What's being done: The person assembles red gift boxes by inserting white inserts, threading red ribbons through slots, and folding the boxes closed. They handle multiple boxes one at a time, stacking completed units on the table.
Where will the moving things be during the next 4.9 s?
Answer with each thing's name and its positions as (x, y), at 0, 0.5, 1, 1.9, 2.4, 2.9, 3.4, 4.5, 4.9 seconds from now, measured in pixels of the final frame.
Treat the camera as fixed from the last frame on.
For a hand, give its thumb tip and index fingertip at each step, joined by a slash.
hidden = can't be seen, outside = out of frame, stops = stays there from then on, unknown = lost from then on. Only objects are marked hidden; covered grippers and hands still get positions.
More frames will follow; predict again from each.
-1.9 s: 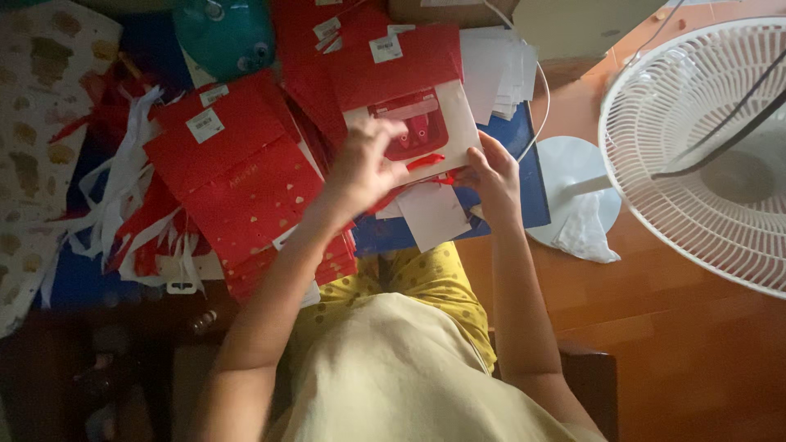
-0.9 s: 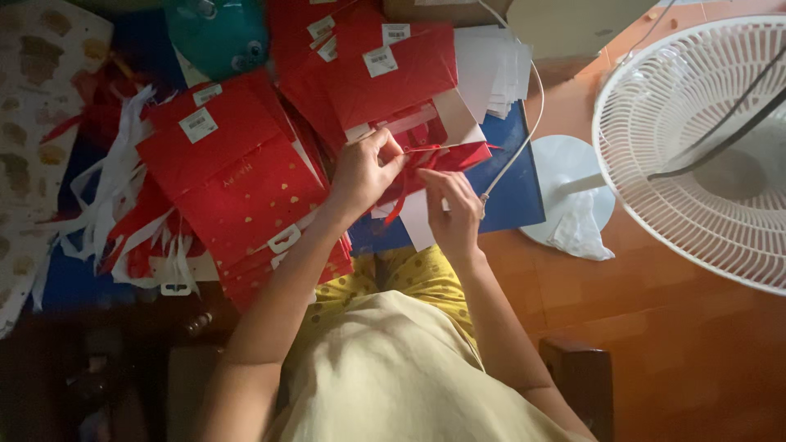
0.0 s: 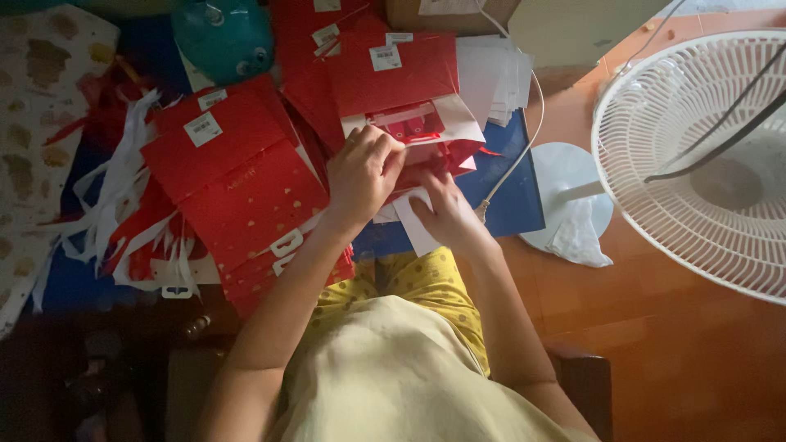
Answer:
red and white gift bag with satchel print: (408, 104) (382, 107) (434, 97) stops
red Valentine gift bag with gold hearts: (236, 178) (236, 178) (229, 176) (228, 164) (392, 167) (323, 87) (305, 94) (300, 98) (302, 102)
white card insert: hidden hidden hidden hidden hidden hidden (494, 83) (495, 117) (470, 107)
left hand: (405, 147)/(395, 150) (401, 187)/(400, 170) (268, 253)/(243, 207) (234, 212)/(228, 205) (371, 217)/(374, 202) (331, 153)/(337, 139) (340, 181)/(346, 167) stops
right hand: (414, 202)/(411, 175) (424, 213)/(426, 175) (331, 230)/(315, 214) (298, 236)/(276, 229) (379, 177)/(375, 167) (381, 215)/(374, 209) (487, 133)/(488, 133) (508, 169)/(529, 161) (468, 141)/(516, 87)

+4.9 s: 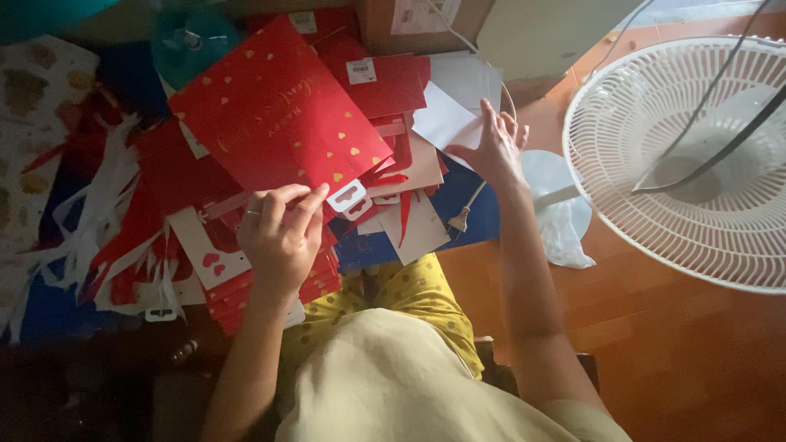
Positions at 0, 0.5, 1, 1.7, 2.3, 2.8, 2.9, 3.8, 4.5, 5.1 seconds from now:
red Valentine gift bag with gold hearts: (280, 120) (277, 118) (350, 154) (340, 133) (365, 135) (361, 139) (365, 137) (377, 155) (344, 155) (359, 157)
white card insert: (445, 119) (444, 120) (492, 123) (355, 211) (346, 162) hidden hidden hidden hidden hidden
left hand: (318, 197)/(322, 186) (297, 170)/(295, 163) (304, 124)/(307, 123) (302, 173)/(290, 90) (273, 184)/(303, 100) (268, 183)/(272, 107) (269, 189)/(276, 116) (293, 200)/(306, 133) (284, 151)/(268, 110) (337, 206)/(283, 104)
right hand: (445, 152)/(486, 99) (441, 168)/(478, 99) (459, 171)/(513, 124) (349, 219)/(375, 140) (390, 154)/(364, 93) (332, 98)/(319, 67) (330, 100)/(318, 71) (343, 115)/(320, 98) (400, 246)/(467, 149) (431, 167)/(434, 131)

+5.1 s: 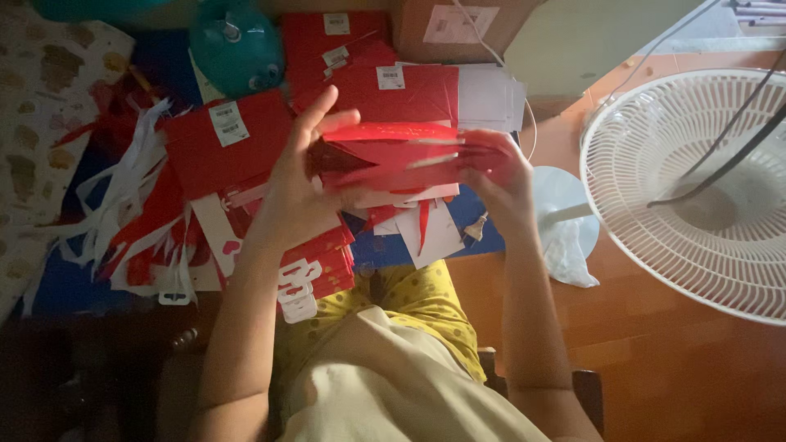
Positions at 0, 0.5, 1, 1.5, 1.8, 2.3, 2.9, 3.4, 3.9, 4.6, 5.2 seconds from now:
red Valentine gift bag with gold hearts: (393, 157) (402, 134) (399, 188) (401, 191) (401, 189) (398, 187) (395, 170) (397, 155) stops
red ribbon: (480, 167) (480, 167) (480, 167) (480, 167) (480, 167) (480, 167) (483, 164) (514, 170) (504, 210) (478, 324) (371, 266)
left hand: (371, 203)/(329, 99) (357, 161)/(341, 119) (324, 204)/(355, 188) (366, 160)/(358, 120) (363, 167)/(366, 149) (404, 211)/(395, 169) (422, 212)/(408, 164) (392, 230)/(390, 197) (402, 225)/(400, 203) (402, 221)/(400, 211) (406, 218)/(409, 204)
right hand: (459, 172)/(465, 138) (437, 153)/(449, 117) (482, 192)/(482, 156) (438, 153)/(451, 109) (446, 161)/(442, 134) (447, 186)/(430, 158) (486, 176)/(494, 163) (562, 187)/(562, 178) (541, 207)/(537, 204) (531, 268)/(519, 251) (424, 214)/(426, 211)

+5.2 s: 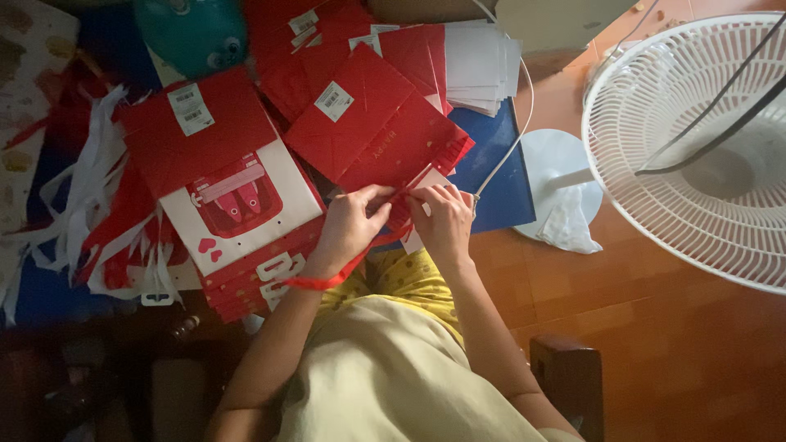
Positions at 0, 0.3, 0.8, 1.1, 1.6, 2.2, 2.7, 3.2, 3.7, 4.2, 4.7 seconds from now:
red Valentine gift bag with gold hearts: (375, 133) (378, 133) (385, 135) (384, 137) (393, 143) (387, 138) (389, 140) (388, 142) (380, 147) (369, 145) (368, 143)
red ribbon: (350, 264) (333, 307) (404, 224) (404, 184) (384, 169) (394, 180) (410, 208) (409, 223) (404, 229) (408, 200) (432, 200)
left hand: (390, 204)/(393, 188) (402, 216)/(404, 200) (410, 194)/(408, 185) (370, 156)/(378, 158) (331, 135)/(337, 134) (358, 138)/(362, 132) (432, 169)/(434, 160) (435, 170)/(434, 167) (432, 180)/(427, 169) (411, 183)/(406, 172) (410, 169)/(396, 172)
right hand: (410, 199)/(411, 195) (416, 203)/(416, 197) (424, 194)/(418, 200) (428, 196)/(424, 198) (447, 199)/(468, 180) (415, 205)/(412, 191) (450, 203)/(457, 175) (463, 187)/(455, 172) (441, 192)/(432, 194) (420, 199)/(419, 204) (429, 204)/(426, 194)

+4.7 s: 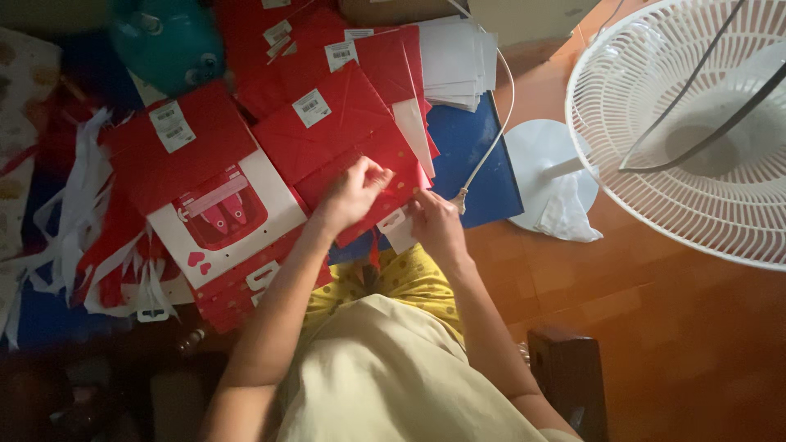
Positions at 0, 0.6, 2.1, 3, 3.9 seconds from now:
red Valentine gift bag with gold hearts: (344, 147) (343, 151) (353, 160) (380, 114) (346, 160)
red ribbon: (414, 199) (444, 197) hidden hidden hidden
left hand: (391, 170)/(378, 173) (382, 185)/(377, 183) (337, 174)/(341, 162) (351, 178)/(354, 169) (375, 220)/(372, 190)
right hand: (412, 204)/(409, 193) (485, 200)/(480, 200) (386, 218)/(381, 203) (468, 172)/(463, 165) (393, 204)/(393, 172)

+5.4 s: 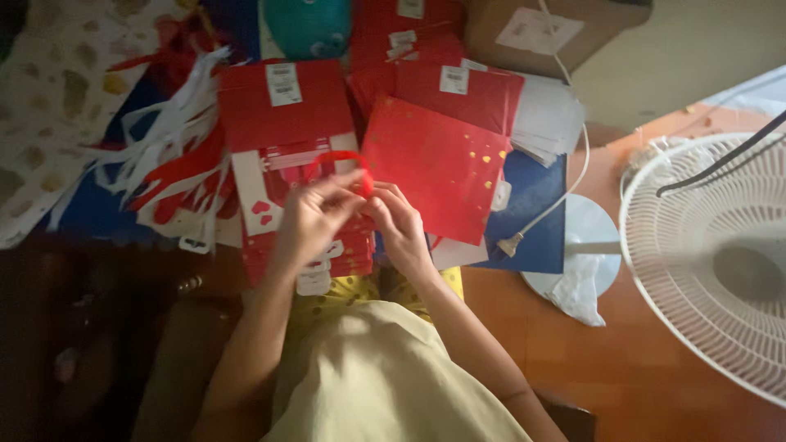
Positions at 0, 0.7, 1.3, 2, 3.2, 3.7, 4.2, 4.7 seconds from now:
red ribbon: (350, 166) (480, 260) (486, 270) (447, 236) (466, 182) (465, 176) (466, 193) (448, 210)
left hand: (362, 199)/(365, 174) (448, 277)/(448, 255) (475, 219)/(484, 181) (462, 218)/(463, 186) (434, 149)/(431, 149) (442, 143)/(433, 140) (475, 171)/(463, 171) (480, 172)/(475, 171)
right hand: (374, 201)/(360, 189) (560, 223)/(543, 208) (527, 228)/(527, 205) (465, 214)/(467, 204) (478, 210)/(479, 199) (492, 207)/(496, 196) (469, 207)/(467, 202) (452, 225)/(465, 209)

